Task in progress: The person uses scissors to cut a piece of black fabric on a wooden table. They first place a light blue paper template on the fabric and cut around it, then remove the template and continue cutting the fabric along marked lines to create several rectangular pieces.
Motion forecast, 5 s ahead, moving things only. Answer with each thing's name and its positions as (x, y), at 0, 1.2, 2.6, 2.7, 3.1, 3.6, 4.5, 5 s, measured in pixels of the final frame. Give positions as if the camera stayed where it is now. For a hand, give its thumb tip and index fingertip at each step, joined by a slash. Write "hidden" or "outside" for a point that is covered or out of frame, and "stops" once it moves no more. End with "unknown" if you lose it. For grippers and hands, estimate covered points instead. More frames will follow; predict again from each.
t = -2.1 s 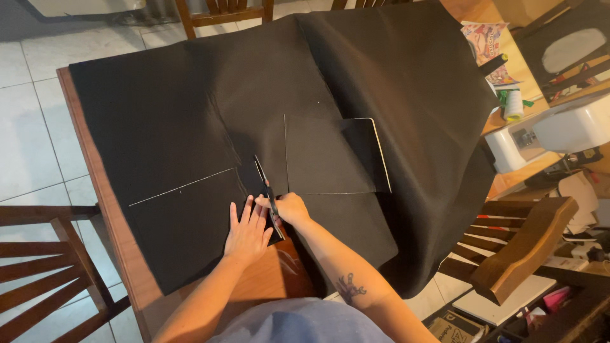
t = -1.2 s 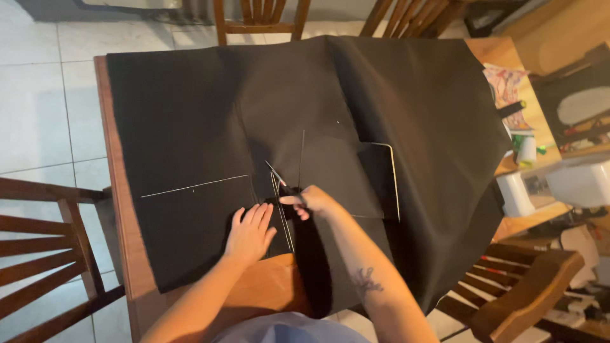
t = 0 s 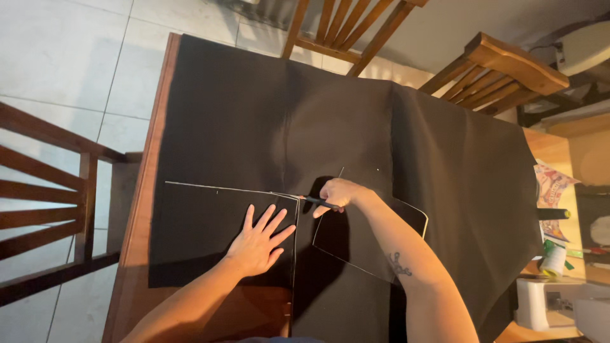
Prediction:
scissors with black handles: (306, 199) (275, 194) (237, 188) (231, 187) (218, 186) (203, 185) (185, 181) (183, 191)
left hand: (282, 250)/(295, 226) (280, 249)/(295, 226) (280, 248)/(293, 226) (280, 247)/(293, 225) (280, 248)/(293, 225) (281, 249)/(292, 228) (281, 251)/(282, 237) (274, 253)/(272, 235)
right hand: (314, 218)/(332, 209) (278, 214)/(302, 203) (244, 204)/(263, 196) (237, 208)/(262, 197) (221, 208)/(249, 195) (206, 206)/(235, 191) (190, 201)/(217, 193) (191, 215)/(213, 205)

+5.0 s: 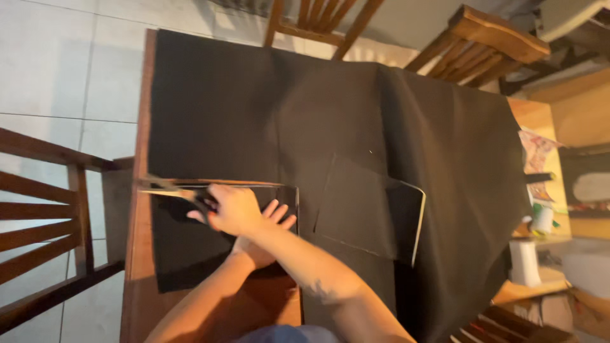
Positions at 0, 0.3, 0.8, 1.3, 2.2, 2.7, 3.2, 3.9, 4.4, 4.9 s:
scissors with black handles: (183, 193) (294, 205) (283, 213) (413, 203) (504, 229) (284, 226) (317, 157) (340, 238) (404, 340) outside
large black fabric sheet: (334, 148) (334, 148) (334, 148) (334, 148) (334, 148) (334, 148) (334, 148) (338, 156) (331, 157) (330, 165)
black fabric rectangle: (219, 243) (219, 243) (220, 245) (357, 215) (429, 274) stops
black fabric rectangle: hidden hidden hidden (227, 233) (216, 235) (221, 244) (229, 155) (225, 140) (229, 126) (230, 131)
black fabric rectangle: (370, 208) (370, 208) (370, 208) (372, 211) (384, 258) stops
left hand: (280, 244)/(275, 227) (272, 237)/(278, 220) (258, 227)/(256, 215) (227, 207)/(219, 183) (161, 189)/(156, 181) (176, 204)/(171, 190) (143, 133)/(142, 129) (165, 147)/(135, 147) (160, 145)/(135, 135) (166, 153)/(146, 141)
right hand: (195, 216)/(216, 204) (290, 220)/(306, 209) (289, 224)/(294, 224) (407, 217)/(414, 216) (486, 233)/(505, 234) (288, 246)/(293, 237) (296, 163)/(308, 163) (337, 244)/(354, 238) (383, 326)/outside (375, 337)/(377, 342)

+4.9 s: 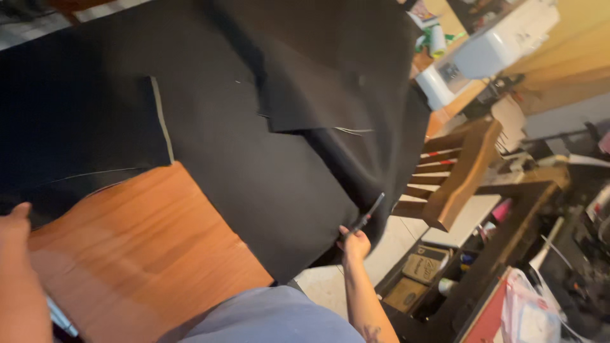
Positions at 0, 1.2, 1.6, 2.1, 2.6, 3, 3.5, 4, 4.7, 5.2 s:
scissors with black handles: (363, 221) hidden (206, 195) (186, 186) (182, 188) (183, 193) (182, 194) (236, 255) stops
large black fabric sheet: (210, 110) (203, 134) (203, 135) (212, 133) stops
black fabric rectangle: (86, 138) (128, 240) (127, 242) (123, 239) (123, 243) (126, 244) (122, 246) (104, 252) stops
left hand: (31, 198)/outside (88, 305)/(76, 328) (60, 276)/(36, 280) (82, 300)/(73, 304) (82, 309)/(78, 313) (83, 310)/(79, 314) (81, 313)/(76, 316) (184, 226)/(175, 204) (195, 212)/(179, 190) (195, 213)/(177, 190)

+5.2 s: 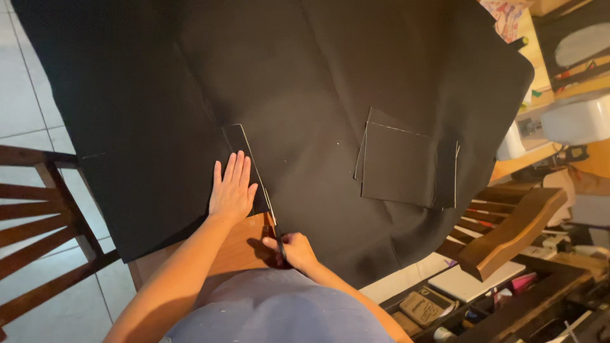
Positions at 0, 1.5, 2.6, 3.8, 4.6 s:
scissors with black handles: (277, 233) (266, 199) (259, 177) (252, 157) (254, 150)
left hand: (257, 184)/(249, 158) (257, 185)/(246, 159) (241, 174)/(237, 147) stops
right hand: (262, 242)/(276, 256) (250, 208)/(266, 223) (242, 188)/(262, 202) (249, 173)/(252, 182) (250, 163)/(259, 170)

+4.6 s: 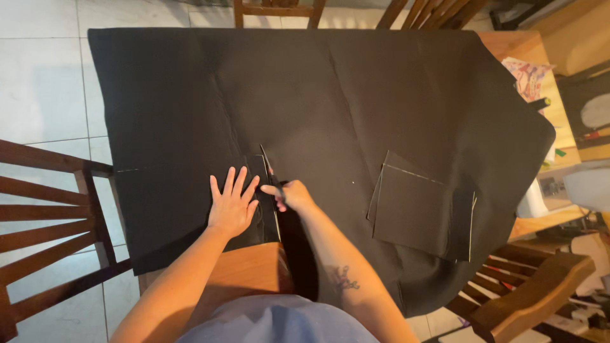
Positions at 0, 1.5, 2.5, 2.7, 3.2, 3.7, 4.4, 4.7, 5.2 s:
scissors with black handles: (274, 179) (258, 152) (227, 156) (223, 157) (208, 159) (189, 160) (152, 164) (145, 164) (104, 173)
left hand: (257, 200)/(258, 176) (260, 201)/(262, 178) (258, 201)/(260, 177) (257, 201)/(260, 177) (257, 201)/(258, 179) (257, 202)/(258, 179) (256, 203)/(256, 179) (258, 203)/(258, 181) (261, 205)/(253, 201)
right hand: (268, 191)/(276, 199) (266, 168)/(284, 156) (233, 174)/(254, 159) (232, 172)/(253, 160) (218, 174)/(237, 161) (199, 176)/(221, 161) (163, 182)/(187, 164) (156, 182)/(181, 165) (120, 192)/(145, 173)

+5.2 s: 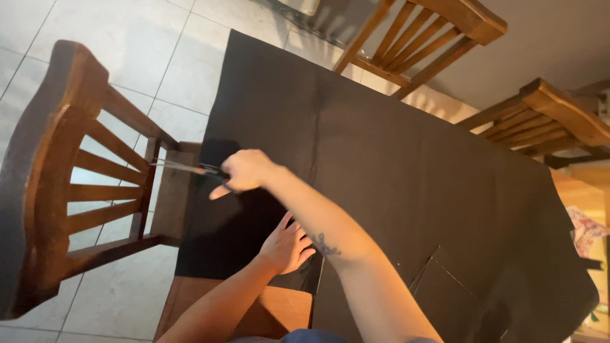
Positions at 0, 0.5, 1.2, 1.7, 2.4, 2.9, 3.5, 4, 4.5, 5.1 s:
scissors with black handles: (204, 171) (308, 245) (338, 253) outside outside outside (461, 342) outside (464, 330) (432, 275)
large black fabric sheet: (386, 189) (386, 189) (386, 189) (386, 189) (384, 206) (391, 221) (397, 230) (403, 225) stops
black fabric rectangle: (248, 233) (248, 233) (269, 242) (469, 297) (501, 340) (501, 340) (501, 340) (501, 340) (486, 326) (497, 335)
left hand: (316, 253)/(307, 244) (301, 242)/(306, 228) (224, 230)/(210, 207) (328, 287)/(331, 266) (319, 265)/(302, 270) (329, 282)/(315, 281) (331, 316)/(318, 317) (291, 237)/(291, 209) (281, 238)/(283, 207) (283, 239)/(282, 210)
right hand: (211, 195)/(236, 183) (302, 258)/(307, 249) (336, 273)/(343, 263) (461, 336)/outside outside outside outside (440, 339)/outside (445, 339)/(452, 341) (426, 291)/(431, 289)

